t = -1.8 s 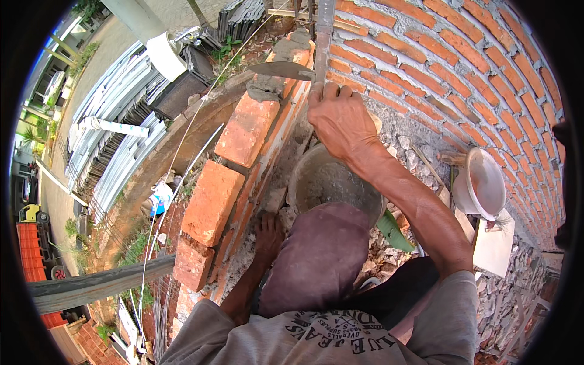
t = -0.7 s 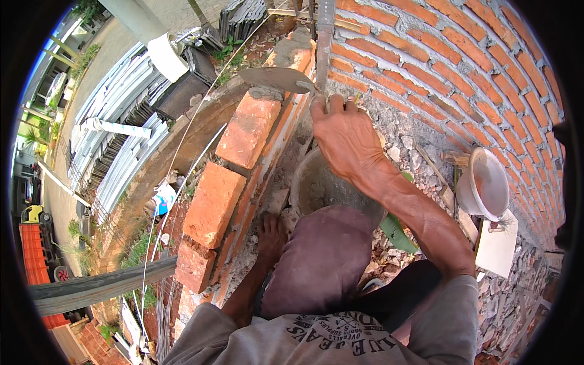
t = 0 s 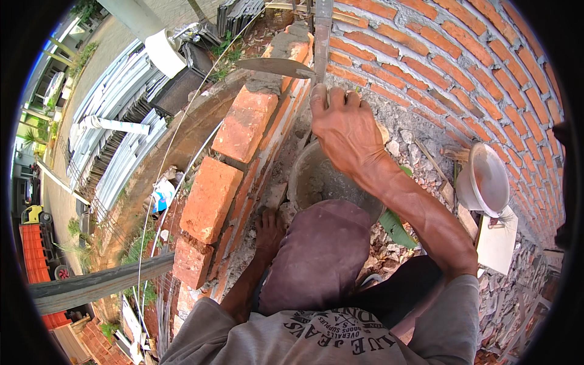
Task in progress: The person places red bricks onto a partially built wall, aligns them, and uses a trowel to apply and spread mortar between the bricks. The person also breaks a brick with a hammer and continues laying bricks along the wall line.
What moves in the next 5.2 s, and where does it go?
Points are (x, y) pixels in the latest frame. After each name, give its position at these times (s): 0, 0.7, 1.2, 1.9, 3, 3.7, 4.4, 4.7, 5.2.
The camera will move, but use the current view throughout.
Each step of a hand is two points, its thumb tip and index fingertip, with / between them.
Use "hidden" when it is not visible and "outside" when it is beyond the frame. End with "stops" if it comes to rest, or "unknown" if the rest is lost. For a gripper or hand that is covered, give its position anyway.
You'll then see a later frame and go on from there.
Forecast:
steel trowel with wooden handle: (281, 68) (275, 75) (280, 78) (293, 79) (344, 201) (264, 84) (234, 132) (238, 151) (237, 150)
right hand: (332, 122)/(329, 96) (321, 116)/(319, 98) (323, 117)/(323, 102) (319, 108)/(327, 114) (372, 207)/(377, 202) (315, 152)/(313, 128) (278, 201)/(288, 181) (272, 209)/(283, 193) (277, 205)/(288, 188)

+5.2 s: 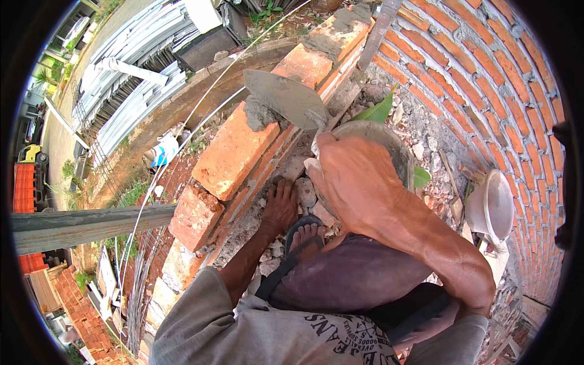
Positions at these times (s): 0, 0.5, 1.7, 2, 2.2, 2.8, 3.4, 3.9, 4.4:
steel trowel with wooden handle: (290, 99) (289, 90) (337, 106) (383, 121) (396, 156) (408, 191) (411, 176) (403, 178) (400, 190)
mortar bucket: (381, 153) (381, 153) (381, 153) (381, 153) (381, 153) (450, 204) (450, 222) (446, 222) (448, 216)
left hand: (295, 204)/(292, 188) (295, 205)/(293, 187) (294, 205)/(292, 187) (296, 201)/(290, 185) (304, 177)/(306, 163) (410, 173)/(410, 157) (406, 176)/(407, 162) (402, 177)/(404, 163) (401, 186)/(404, 168)
right hand: (320, 169)/(335, 154) (318, 165)/(329, 153) (382, 111)/(375, 102) (421, 153)/(423, 139) (427, 184)/(430, 171) (424, 211)/(426, 201) (415, 211)/(421, 202) (409, 210)/(414, 203) (402, 212)/(404, 218)

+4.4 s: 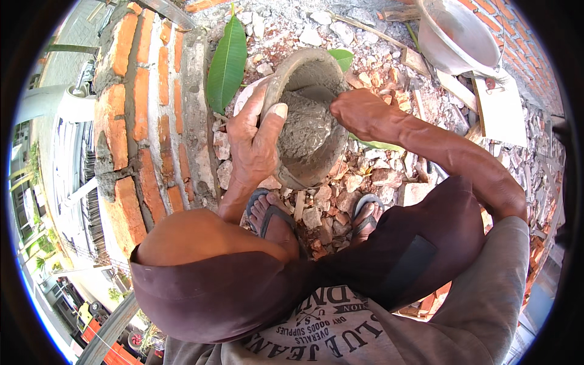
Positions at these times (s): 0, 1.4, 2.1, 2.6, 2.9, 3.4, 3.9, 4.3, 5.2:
steel trowel with wooden handle: (318, 95) (337, 89) (320, 111) (318, 94) (300, 143) (309, 121) (300, 136) (280, 98) (100, 40)
mortar bucket: (301, 119) (298, 120) (297, 118) (300, 119) (303, 118) (304, 117) (298, 116) (256, 109) (256, 109)
left hand: (278, 105)/(273, 79) (273, 103)/(272, 78) (280, 102)/(274, 78) (273, 99)/(275, 78) (279, 97)/(278, 74) (277, 97)/(276, 75) (263, 96)/(262, 76) (183, 138)/(187, 123) (232, 166)/(218, 151)
right hand: (341, 115)/(350, 120) (369, 107)/(380, 109) (354, 119)/(349, 109) (365, 119)/(365, 112) (327, 149)/(331, 142) (343, 122)/(356, 122) (330, 147)/(334, 136) (333, 110)/(347, 116) (103, 44)/(98, 58)

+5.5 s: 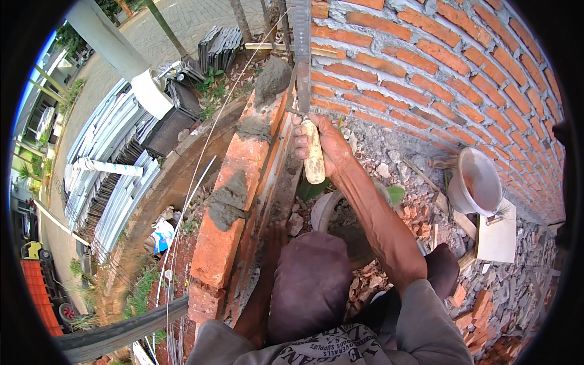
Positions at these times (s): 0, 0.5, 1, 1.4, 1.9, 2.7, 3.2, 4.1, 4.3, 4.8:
steel trowel with wooden handle: (294, 108) (297, 51) (287, 67) (288, 63) (277, 82) (276, 61) (286, 106) (396, 197) (387, 195) (395, 202)
mortar bucket: (347, 219) (347, 219) (347, 219) (347, 219) (347, 219) (347, 219) (347, 219) (347, 219) (373, 220) (374, 226)
left hand: (285, 243)/(283, 227) (285, 244)/(283, 228) (285, 245)/(283, 229) (286, 245)/(282, 228) (289, 247)/(283, 229) (285, 245)/(284, 229) (286, 240)/(283, 226) (322, 195)/(324, 181) (367, 206)/(366, 187) (385, 213)/(378, 190)
right hand: (308, 117)/(297, 126) (335, 72)/(336, 67) (329, 80)/(335, 82) (322, 78)/(327, 80) (334, 100)/(328, 86) (314, 98)/(318, 99) (298, 125)/(289, 138) (429, 227)/(429, 211) (419, 222)/(419, 206) (400, 231)/(400, 216)

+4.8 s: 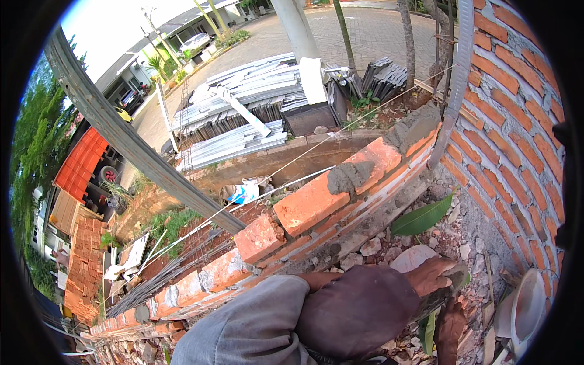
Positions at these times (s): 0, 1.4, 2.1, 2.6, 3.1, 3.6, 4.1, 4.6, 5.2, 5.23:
steel trowel with wooden handle: (456, 285) (439, 253) (380, 149) (366, 188) (365, 190) (407, 134) (436, 128) (385, 156) (366, 168) (372, 153)
mortar bucket: (433, 285) (423, 257) stops
left hand: (447, 282)/(452, 260) (360, 249)/(360, 232) (348, 281)/(351, 260) stops
right hand: (443, 314)/(451, 300) (449, 287)/(447, 294) (369, 158)/(355, 163) (364, 219)/(357, 230) (362, 221)/(356, 233) (447, 164)/(449, 154) (458, 131)/(464, 135) (420, 165)/(427, 184) (410, 185)/(419, 188) (413, 176)/(422, 173)

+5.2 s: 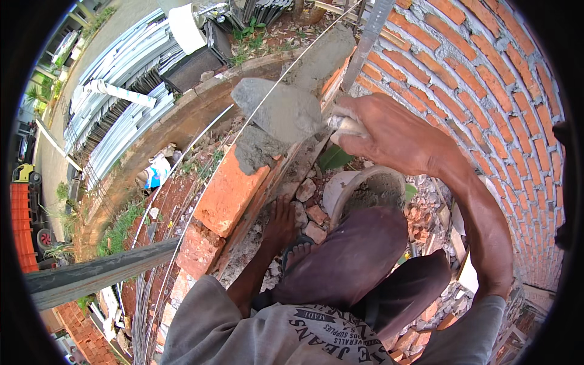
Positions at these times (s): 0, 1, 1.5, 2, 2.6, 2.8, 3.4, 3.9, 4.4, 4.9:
steel trowel with wooden handle: (283, 111) (344, 61) (235, 194) (425, 128) (425, 146) (406, 147) (374, 173) (397, 153) (420, 158) (391, 166)
mortar bucket: (367, 193) (367, 193) (367, 193) (372, 207) (415, 169) (413, 169) (419, 173) (418, 167) (418, 163) (417, 155)
left hand: (299, 224)/(290, 204) (296, 223)/(288, 202) (292, 228)/(292, 215) (345, 180)/(341, 163) (396, 151)/(398, 132) (390, 155)/(391, 136) (394, 152)/(392, 138) (397, 143)/(394, 130) (404, 142)/(398, 129) (407, 127)/(401, 119)
right hand: (346, 130)/(354, 121) (346, 108)/(345, 108) (276, 220)/(276, 210) (433, 182)/(436, 163) (432, 184)/(437, 172) (405, 178)/(408, 170) (381, 178)/(375, 183) (396, 178)/(391, 182) (409, 194)/(410, 195) (402, 188)/(406, 185)

